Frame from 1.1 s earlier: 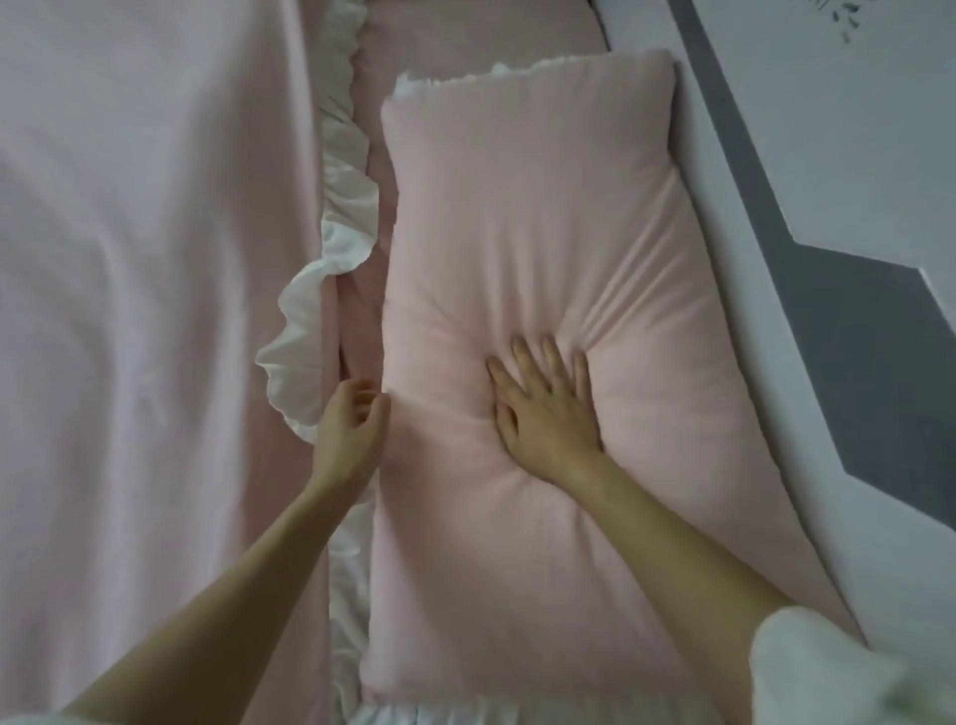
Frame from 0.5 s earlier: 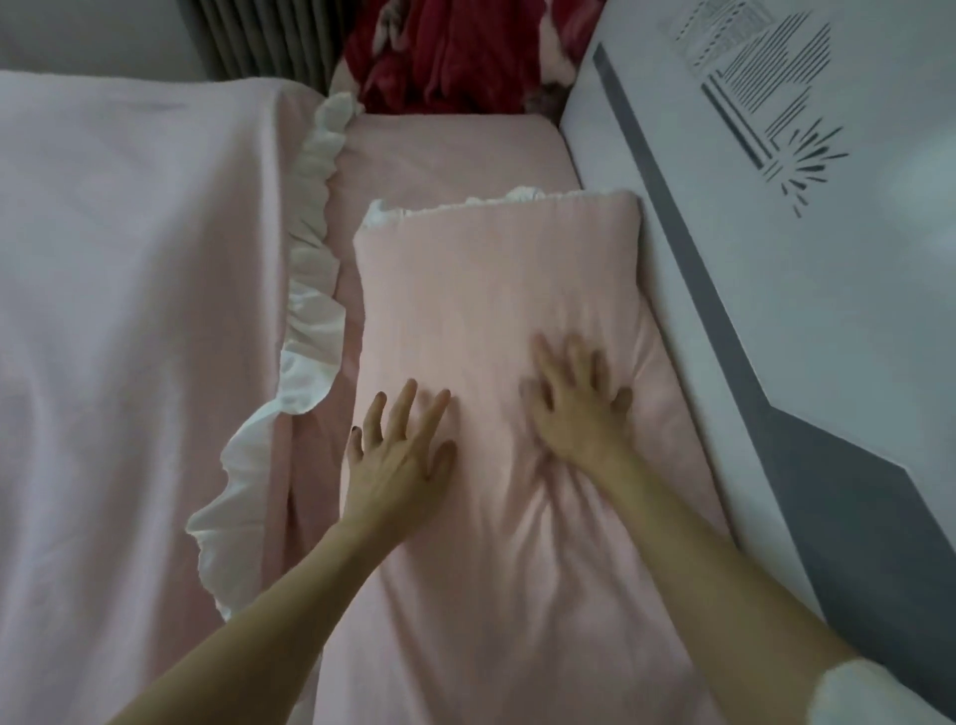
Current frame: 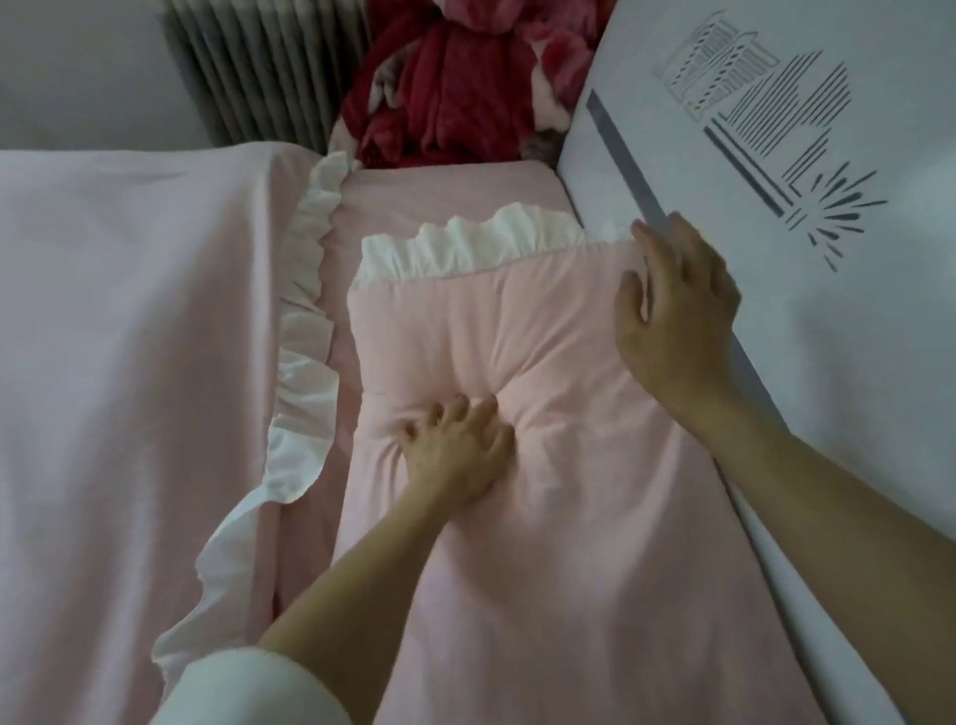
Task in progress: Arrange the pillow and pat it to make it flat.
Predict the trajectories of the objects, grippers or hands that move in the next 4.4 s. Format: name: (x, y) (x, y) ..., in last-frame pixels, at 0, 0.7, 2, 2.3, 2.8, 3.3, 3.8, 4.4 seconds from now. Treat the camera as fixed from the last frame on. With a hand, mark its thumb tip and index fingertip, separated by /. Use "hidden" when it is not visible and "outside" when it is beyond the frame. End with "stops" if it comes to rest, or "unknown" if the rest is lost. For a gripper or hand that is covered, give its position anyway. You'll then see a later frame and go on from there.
left hand: (500, 431)/(487, 409) (492, 297)/(469, 242) (491, 650)/(474, 572) outside/(434, 664) outside outside outside unknown
right hand: (633, 272)/(646, 219) (525, 336)/(533, 317) (600, 482)/(607, 432) (576, 711)/(583, 614) outside outside outside unknown

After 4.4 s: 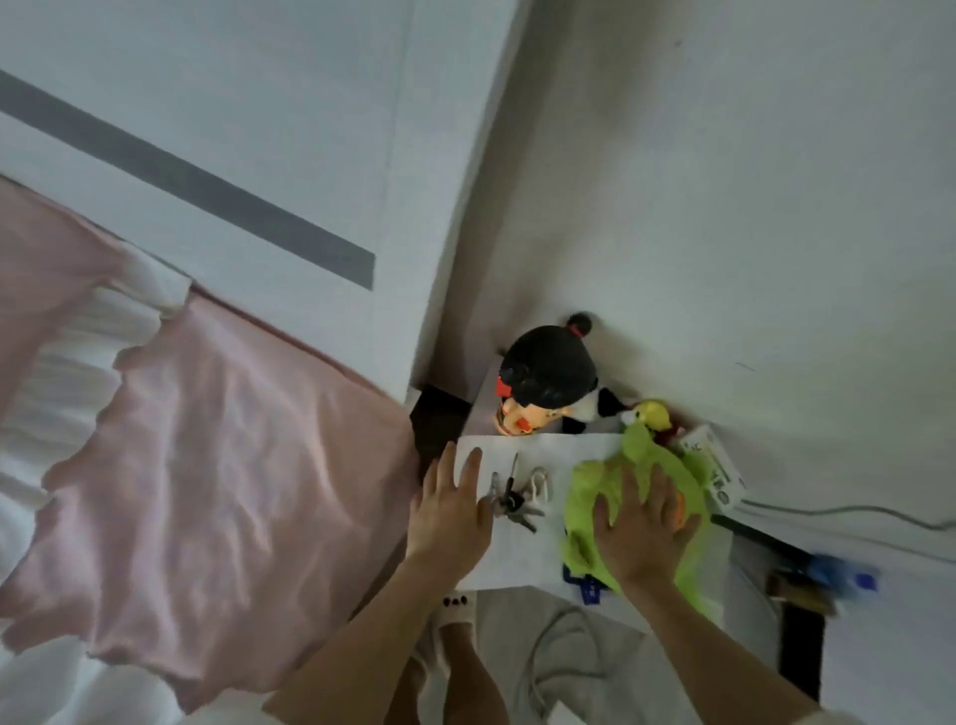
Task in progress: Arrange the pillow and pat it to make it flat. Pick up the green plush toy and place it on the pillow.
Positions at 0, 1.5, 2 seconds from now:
green plush toy: (635, 516) (358, 539) (133, 401)
left hand: (490, 491)/(476, 439) (311, 520)/(305, 509) (55, 443)/(111, 423)
right hand: (601, 497)/(620, 471) (370, 480)/(397, 431) (61, 399)/(54, 354)

